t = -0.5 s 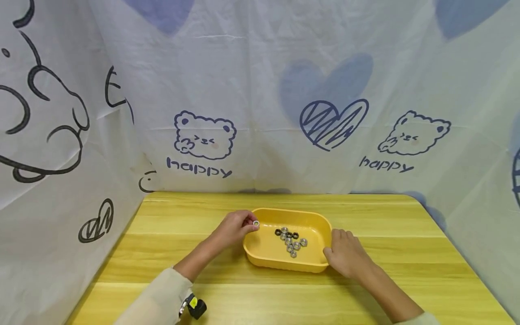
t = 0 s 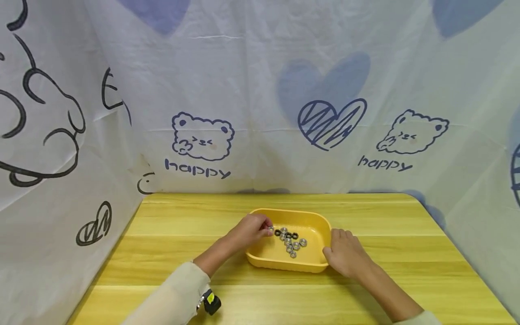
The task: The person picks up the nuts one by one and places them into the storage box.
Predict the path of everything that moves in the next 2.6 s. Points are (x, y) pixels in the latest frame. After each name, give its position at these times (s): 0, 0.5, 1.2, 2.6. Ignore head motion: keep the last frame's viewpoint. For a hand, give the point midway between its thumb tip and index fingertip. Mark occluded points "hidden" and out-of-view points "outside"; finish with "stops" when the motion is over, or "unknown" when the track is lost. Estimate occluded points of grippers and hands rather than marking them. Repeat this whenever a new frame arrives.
left hand: (269, 226) (276, 234) (278, 240) (278, 242)

